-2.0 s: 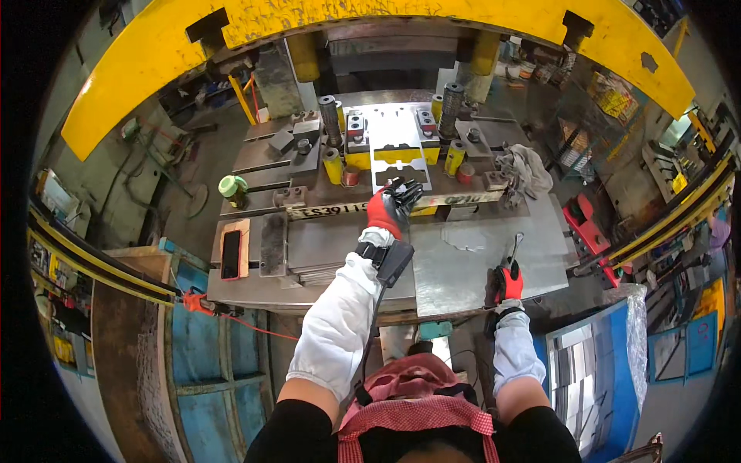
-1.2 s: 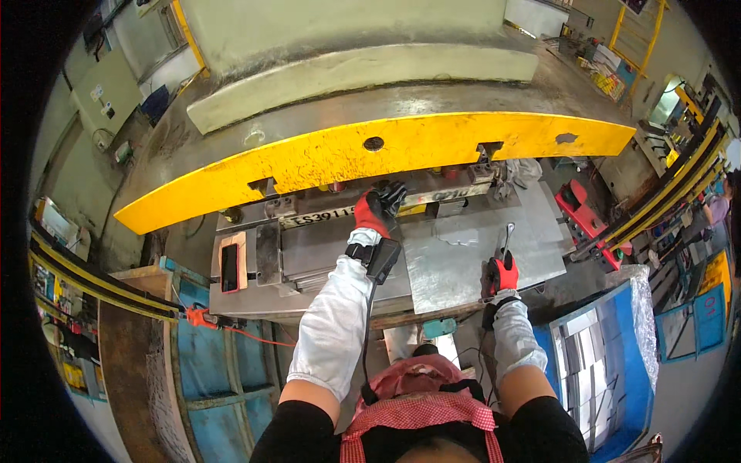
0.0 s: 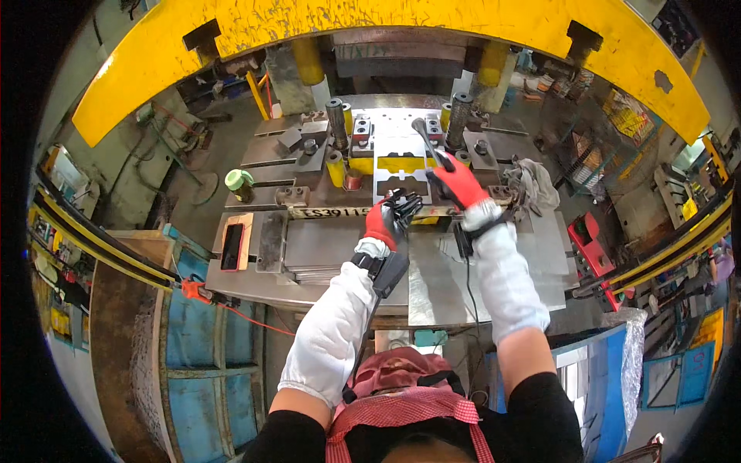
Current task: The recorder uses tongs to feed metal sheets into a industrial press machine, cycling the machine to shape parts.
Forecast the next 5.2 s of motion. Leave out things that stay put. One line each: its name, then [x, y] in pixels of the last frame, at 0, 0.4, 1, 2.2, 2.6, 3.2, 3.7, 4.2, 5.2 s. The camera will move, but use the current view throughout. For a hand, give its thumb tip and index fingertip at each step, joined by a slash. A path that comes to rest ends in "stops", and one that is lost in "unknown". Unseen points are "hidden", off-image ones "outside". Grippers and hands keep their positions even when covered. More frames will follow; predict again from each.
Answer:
metal pickup tongs: [431, 146] [474, 173] [494, 270] [412, 253] [450, 261] [428, 218] [479, 232] [509, 263] [508, 262]
punched metal sheet: [402, 162] [398, 171] [199, 362] hidden hidden hidden hidden hidden hidden
rectangular metal sheet: [326, 243] [326, 243] [326, 243] [338, 246] [406, 183] [400, 158] stops
small stamped metal plate: [399, 128] [438, 141] [462, 248] hidden hidden hidden [464, 249] stops
left hand: [388, 193]/[401, 190] [391, 238]/[396, 229] [217, 371]/[228, 365] [347, 276]/[354, 276] [387, 195]/[391, 202] [384, 193]/[400, 194] [390, 186]/[403, 187] stops
right hand: [432, 172]/[430, 160] [478, 206]/[474, 190] [493, 291]/[492, 280] [435, 280]/[430, 260] [461, 300]/[453, 276] [444, 250]/[435, 233] [478, 263]/[476, 245] [499, 276]/[501, 270] [497, 276]/[500, 267]

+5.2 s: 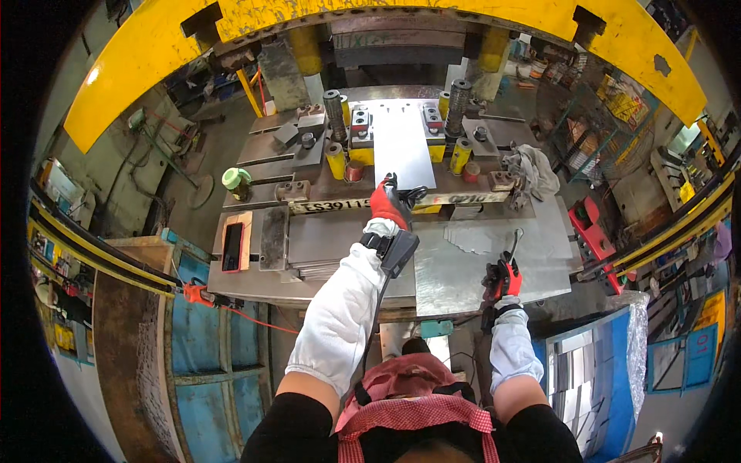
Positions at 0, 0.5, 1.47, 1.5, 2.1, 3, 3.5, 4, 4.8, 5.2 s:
metal pickup tongs: [513, 248] [515, 250] [517, 243] [515, 233] [450, 136] [501, 255] [485, 266] [457, 240] [516, 226] [501, 222]
rectangular metal sheet: [402, 148] [403, 149] [407, 150] [404, 150] [397, 154] [387, 133] [401, 132] stops
small stamped metal plate: hidden hidden [400, 117] [400, 117] [412, 109] [469, 232] stops
left hand: [388, 173]/[401, 175] [393, 175]/[406, 172] [391, 173]/[403, 173] [390, 173]/[402, 173] [383, 182]/[398, 183] [377, 157]/[391, 159] [374, 181]/[383, 177] [355, 275]/[361, 264] [426, 262]/[430, 256] [447, 227]/[456, 233]
right hand: [503, 263]/[505, 254] [504, 264]/[506, 255] [500, 258]/[506, 249] [497, 256]/[507, 245] [456, 176]/[452, 158] [495, 282]/[496, 267] [490, 295]/[489, 277] [474, 255]/[471, 242] [501, 240]/[504, 231] [484, 238]/[485, 230]

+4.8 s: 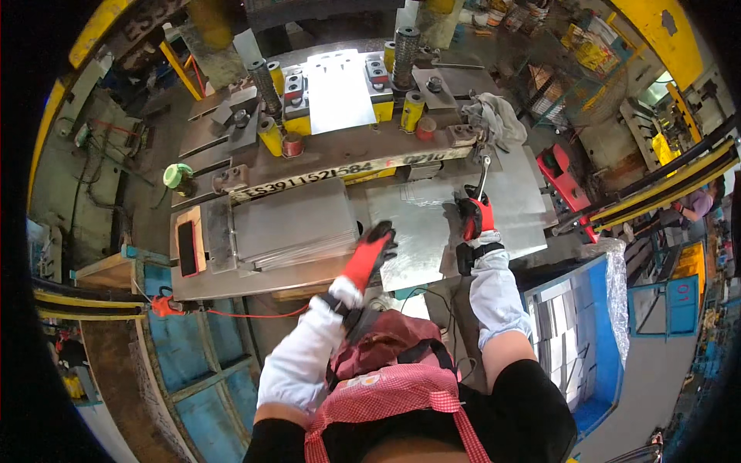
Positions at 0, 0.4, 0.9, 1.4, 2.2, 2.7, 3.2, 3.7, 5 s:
metal pickup tongs: [482, 182] [464, 178] [496, 228] [495, 225] [494, 225] [493, 227] [493, 224] [495, 227] [430, 114]
left hand: [386, 232]/[389, 224] [404, 190]/[416, 194] [338, 281]/[334, 267] [296, 295]/[283, 280] [293, 294]/[280, 277] [293, 294]/[280, 277] [293, 293]/[280, 276] [291, 292]/[280, 277] [335, 122]/[351, 120]
right hand: [466, 198]/[469, 188] [447, 197]/[447, 188] [479, 247]/[483, 238] [475, 245]/[482, 235] [472, 243]/[478, 234] [472, 245]/[480, 236] [471, 242]/[479, 233] [476, 242]/[479, 235] [438, 158]/[433, 141]

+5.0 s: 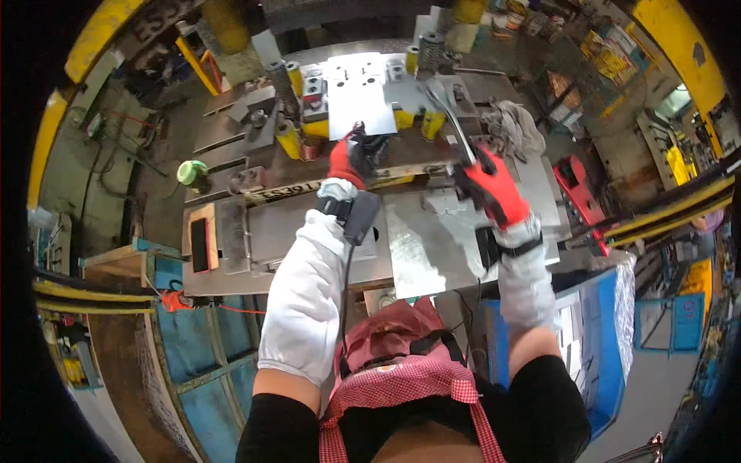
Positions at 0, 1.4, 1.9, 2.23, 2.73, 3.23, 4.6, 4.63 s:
metal pickup tongs: [454, 125] [400, 111] [388, 101] [387, 103] [385, 99] [512, 220] stops
rectangular metal sheet: [359, 98] [367, 124] [363, 115] [360, 117] [362, 113] stops
small stamped metal plate: [409, 94] [444, 203] stops
left hand: [357, 125]/[372, 124] [337, 163]/[361, 158] [356, 163]/[379, 157] [368, 167]/[381, 159] [379, 161]/[382, 151] [366, 157]/[374, 151] [358, 148]/[375, 148] [361, 149]/[377, 148]
right hand: [460, 170]/[456, 152] [419, 139]/[407, 123] [404, 121]/[399, 119] [401, 126]/[397, 117] [404, 122]/[404, 128] [497, 234]/[494, 237] stops

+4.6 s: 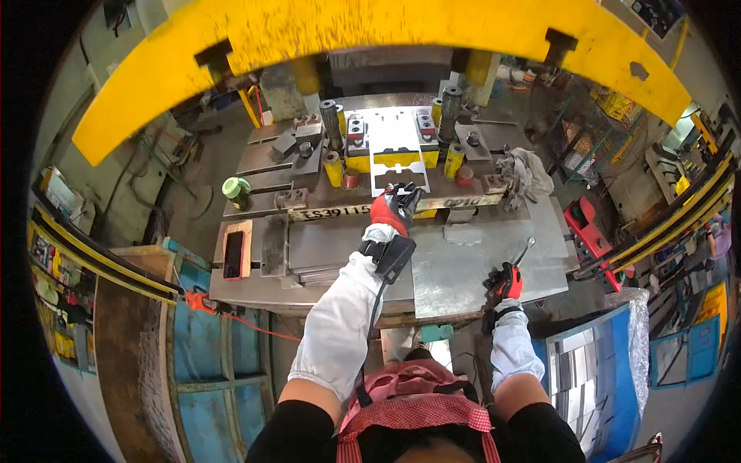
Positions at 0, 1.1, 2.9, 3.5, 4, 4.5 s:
metal pickup tongs: [522, 253] [521, 254] hidden [486, 244] [399, 220] [443, 245]
rectangular metal sheet: [397, 150] [395, 152] [129, 386] hidden hidden hidden
rectangular metal sheet: [324, 242] [324, 242] [324, 242] [324, 242] [333, 238] [345, 222]
left hand: [391, 183]/[404, 184] [387, 184]/[402, 183] [171, 447]/[169, 442] [302, 311]/[305, 301] [347, 289]/[360, 283] [359, 264]/[355, 249]
right hand: [510, 264]/[505, 267] [509, 264]/[505, 267] [505, 253]/[499, 250] [492, 268]/[489, 262] [426, 239]/[431, 234] [470, 274]/[456, 259]

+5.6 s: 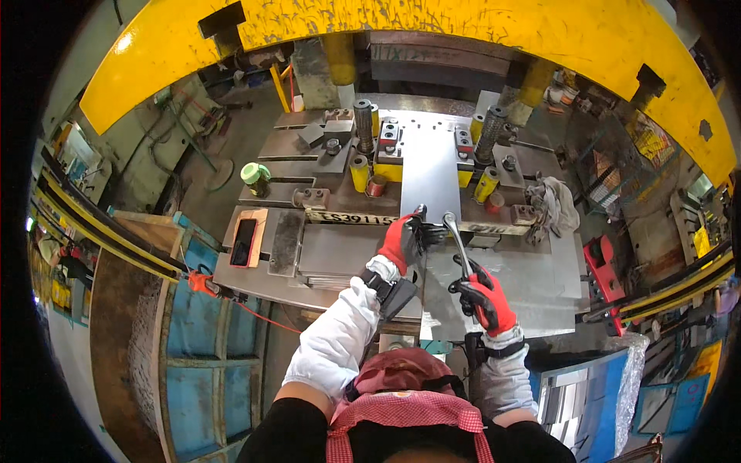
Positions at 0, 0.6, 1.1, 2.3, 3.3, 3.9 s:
metal pickup tongs: [459, 243] [477, 234] [537, 288] [539, 288] [538, 288] [528, 250]
left hand: [417, 209]/[430, 215] [410, 198]/[424, 201] [411, 196]/[423, 199] [412, 194]/[424, 194] [408, 193]/[425, 195] [407, 199]/[417, 203]
right hand: [466, 284]/[462, 263] [484, 275]/[481, 265] [521, 299]/[520, 300] [523, 299]/[521, 299] [523, 297]/[523, 296] [509, 275]/[514, 266]

